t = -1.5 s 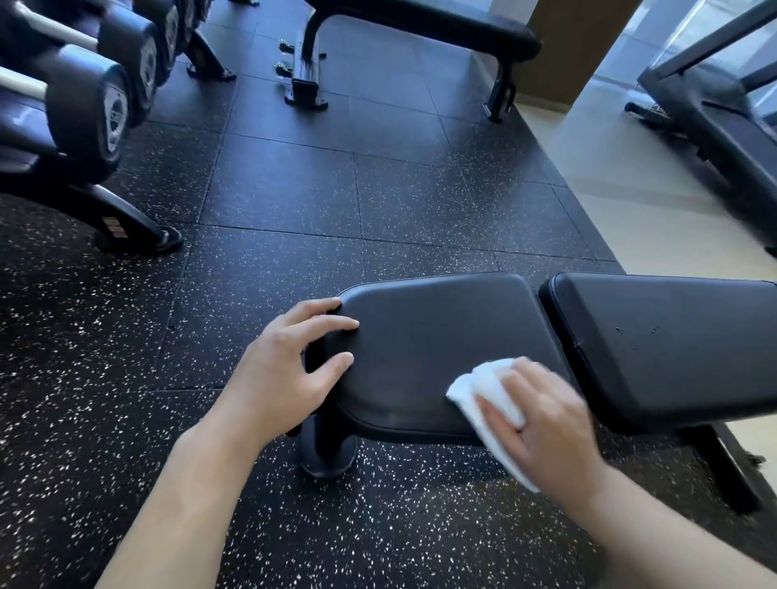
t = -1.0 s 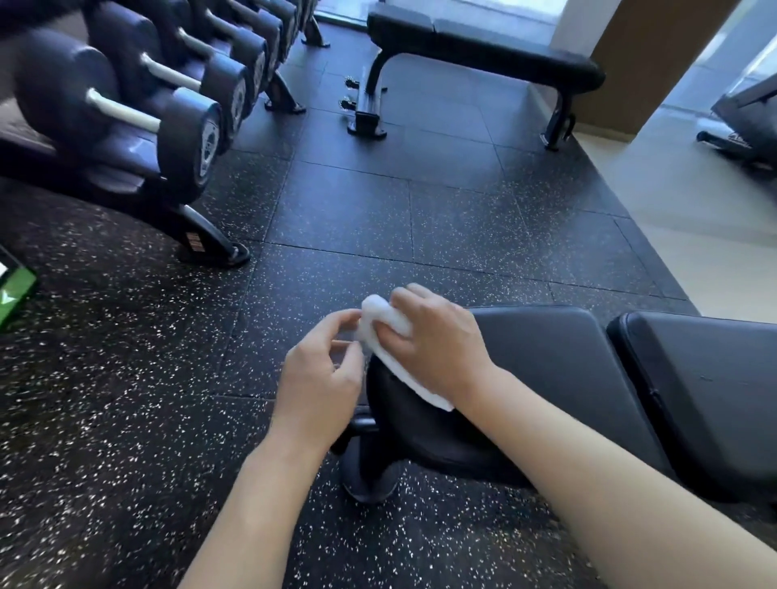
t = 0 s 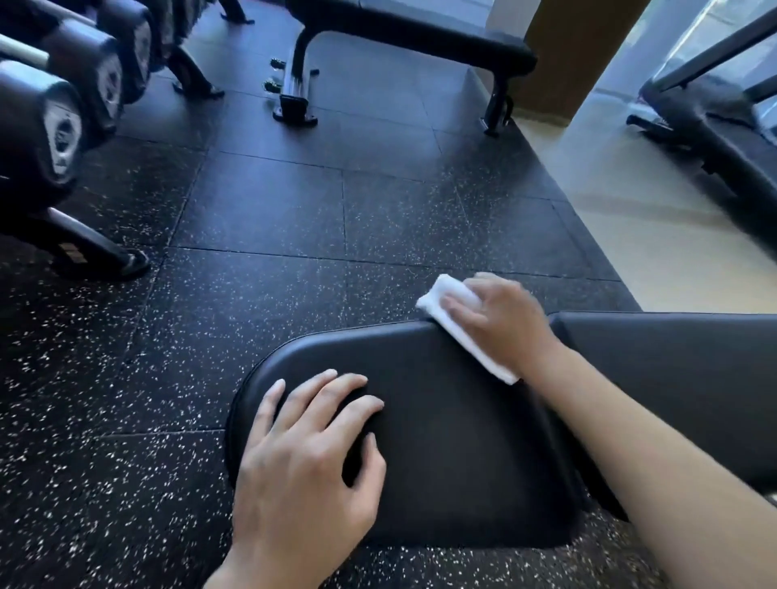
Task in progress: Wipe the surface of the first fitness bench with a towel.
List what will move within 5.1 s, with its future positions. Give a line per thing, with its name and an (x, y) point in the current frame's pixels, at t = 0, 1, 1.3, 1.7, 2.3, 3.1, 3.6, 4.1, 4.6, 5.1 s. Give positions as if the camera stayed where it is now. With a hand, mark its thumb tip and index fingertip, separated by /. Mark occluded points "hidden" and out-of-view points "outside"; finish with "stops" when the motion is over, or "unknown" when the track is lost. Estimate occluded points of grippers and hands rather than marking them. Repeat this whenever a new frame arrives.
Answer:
white towel: (454, 310) (381, 322) (348, 327) (364, 332) (210, 471) (249, 531) (429, 541) (528, 547) (420, 443) (437, 386)
left hand: (367, 438)/(380, 408) (353, 460)/(365, 458) (326, 455)/(347, 453) (314, 462)/(333, 453) (118, 449)/(135, 428) (180, 446)/(188, 411) (294, 472)/(315, 433) (303, 458)/(320, 427) (312, 427)/(324, 397) (360, 405)/(358, 367)
right hand: (444, 300)/(480, 318) (379, 306)/(410, 324) (341, 312)/(377, 328) (340, 314)/(383, 341) (194, 493)/(233, 483) (240, 525)/(256, 513) (426, 552)/(429, 508) (518, 547)/(523, 509) (404, 441)/(431, 430) (438, 375)/(461, 382)

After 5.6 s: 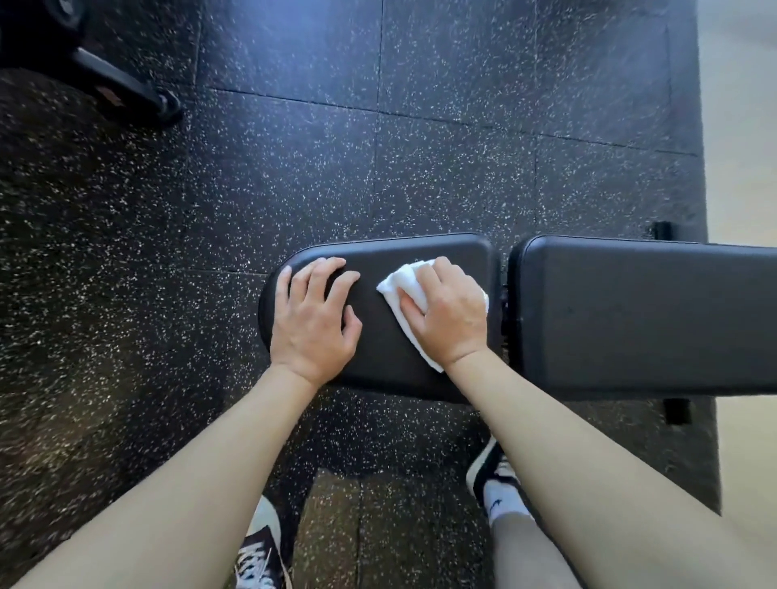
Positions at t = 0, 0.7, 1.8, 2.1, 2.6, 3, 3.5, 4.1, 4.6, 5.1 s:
white towel: (407, 298) (438, 248) (352, 228) (428, 228) (403, 237) (313, 247) (254, 291) (280, 263) (435, 283) (466, 249)
left hand: (345, 307)/(346, 274) (363, 320)/(353, 280) (362, 318)/(348, 279) (364, 321)/(351, 276) (365, 323)/(353, 278) (370, 328)/(359, 282) (377, 346)/(370, 299) (379, 354)/(375, 305) (374, 323)/(393, 291) (397, 320)/(420, 292)
right hand: (409, 282)/(425, 285) (444, 228)/(459, 246) (341, 212)/(378, 229) (424, 210)/(452, 229) (392, 218)/(426, 236) (302, 229)/(337, 242) (232, 284)/(268, 273) (262, 249)/(300, 248) (440, 278)/(450, 257) (481, 255)/(490, 246)

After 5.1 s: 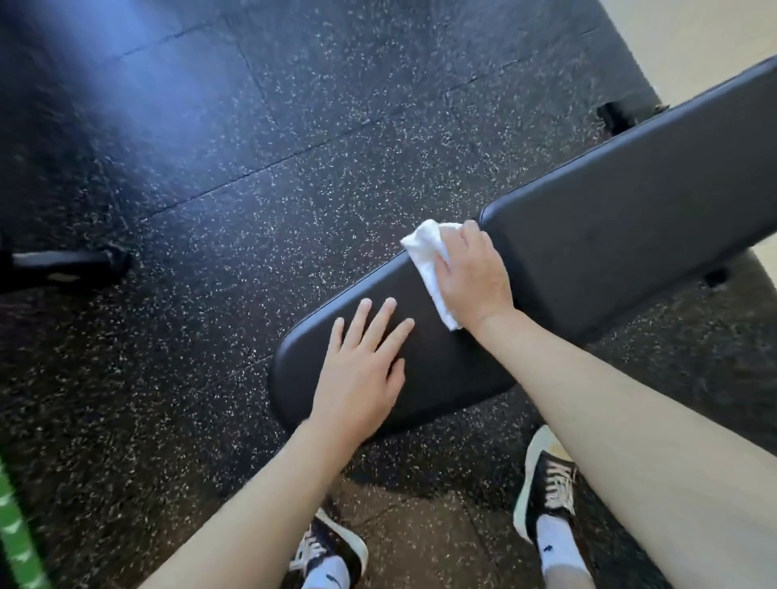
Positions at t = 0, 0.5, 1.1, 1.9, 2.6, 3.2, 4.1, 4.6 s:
white towel: (427, 257) (470, 315) (531, 330) (482, 239) (478, 231) (518, 266) (507, 260) (490, 227)
left hand: (399, 358)/(406, 320) (429, 348)/(423, 297) (449, 304)/(439, 262) (464, 288)/(439, 250) (465, 289)/(441, 252) (489, 309)/(453, 276) stops
right hand: (443, 256)/(447, 242) (479, 310)/(481, 293) (543, 330)/(542, 298) (489, 226)/(488, 219) (478, 217)/(480, 216) (521, 257)/(511, 237) (509, 252)/(498, 233) (488, 218)/(494, 210)

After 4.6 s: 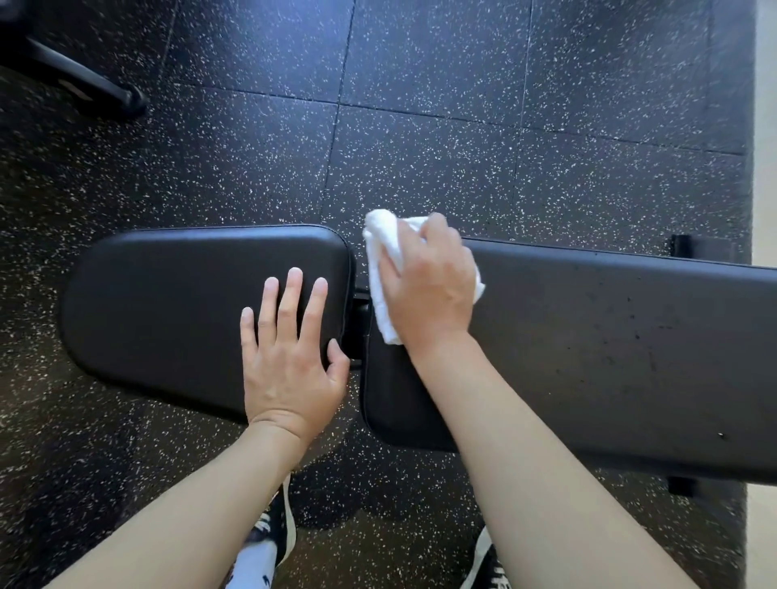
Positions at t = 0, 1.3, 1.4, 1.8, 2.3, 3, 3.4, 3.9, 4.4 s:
white towel: (388, 257) (416, 348) (416, 276) (399, 354) (374, 260) (380, 275) (380, 349) (485, 310) (514, 423)
left hand: (326, 342)/(311, 280) (327, 342)/(311, 281) (327, 342)/(310, 282) (327, 343)/(311, 282) (328, 341)/(313, 282) (328, 342)/(312, 280) (326, 343)/(311, 281) (380, 368)/(378, 303) (442, 340)/(433, 283)
right hand: (389, 245)/(407, 242) (427, 337)/(434, 320) (427, 266)/(439, 260) (414, 345)/(421, 324) (379, 249)/(388, 242) (389, 264)/(401, 264) (390, 342)/(397, 329) (499, 301)/(504, 296) (526, 421)/(533, 402)

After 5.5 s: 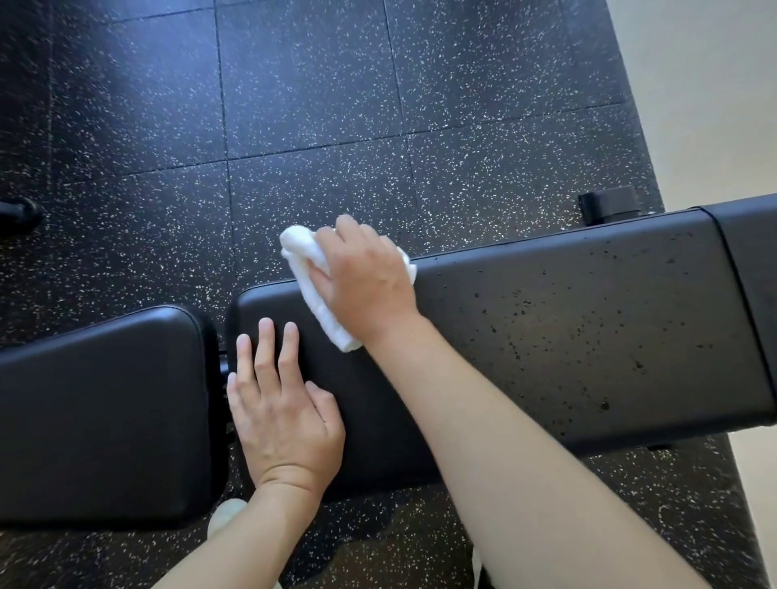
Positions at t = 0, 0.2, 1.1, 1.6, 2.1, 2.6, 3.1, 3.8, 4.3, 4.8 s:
white towel: (312, 267) (422, 233) (319, 270) (455, 234) (296, 286) (362, 308) (370, 332) (373, 293) (441, 316) (450, 431)
right hand: (314, 251)/(334, 256) (417, 215)/(438, 226) (318, 248)/(345, 258) (459, 211)/(482, 227) (299, 265)/(323, 275) (364, 298)/(381, 292) (376, 322)/(384, 314) (380, 277)/(393, 278) (442, 304)/(454, 285) (445, 406)/(479, 433)

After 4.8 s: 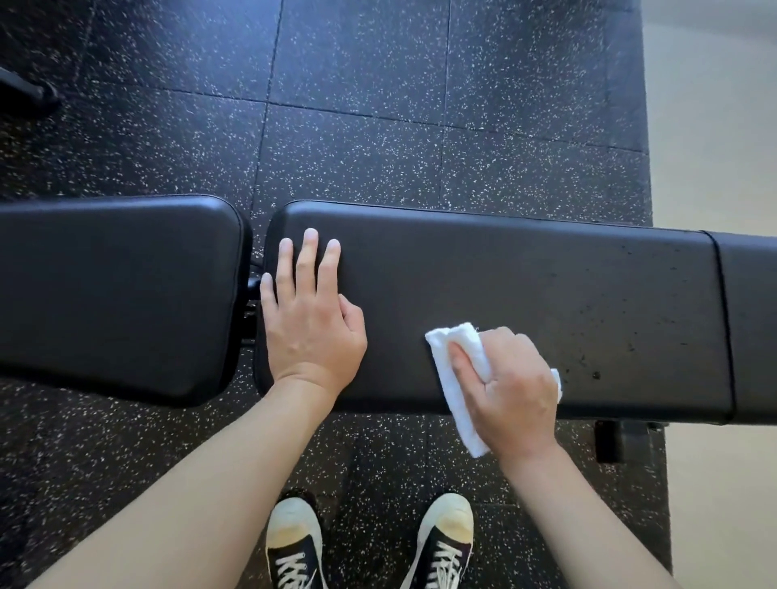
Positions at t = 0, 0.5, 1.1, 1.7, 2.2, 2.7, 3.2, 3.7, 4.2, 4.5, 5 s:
white towel: (463, 364) (439, 321) (397, 243) (436, 291) (426, 290) (484, 384) (503, 227) (484, 336) (469, 298) (463, 299) (481, 309)
left hand: (336, 298)/(324, 243) (334, 299)/(321, 243) (335, 300)/(321, 245) (336, 302)/(326, 249) (348, 297)/(333, 245) (452, 290)/(471, 263) (443, 291)/(450, 255) (431, 284)/(443, 272) (431, 258)/(437, 261) (432, 260)/(438, 261) (429, 288)/(442, 281)
right hand: (465, 341)/(488, 372) (443, 287)/(467, 320) (394, 221)/(418, 245) (438, 268)/(462, 290) (427, 279)/(444, 289) (481, 374)/(504, 383) (500, 217)/(526, 236) (481, 327)/(505, 340) (465, 282)/(490, 306) (457, 281)/(483, 308) (480, 296)/(502, 308)

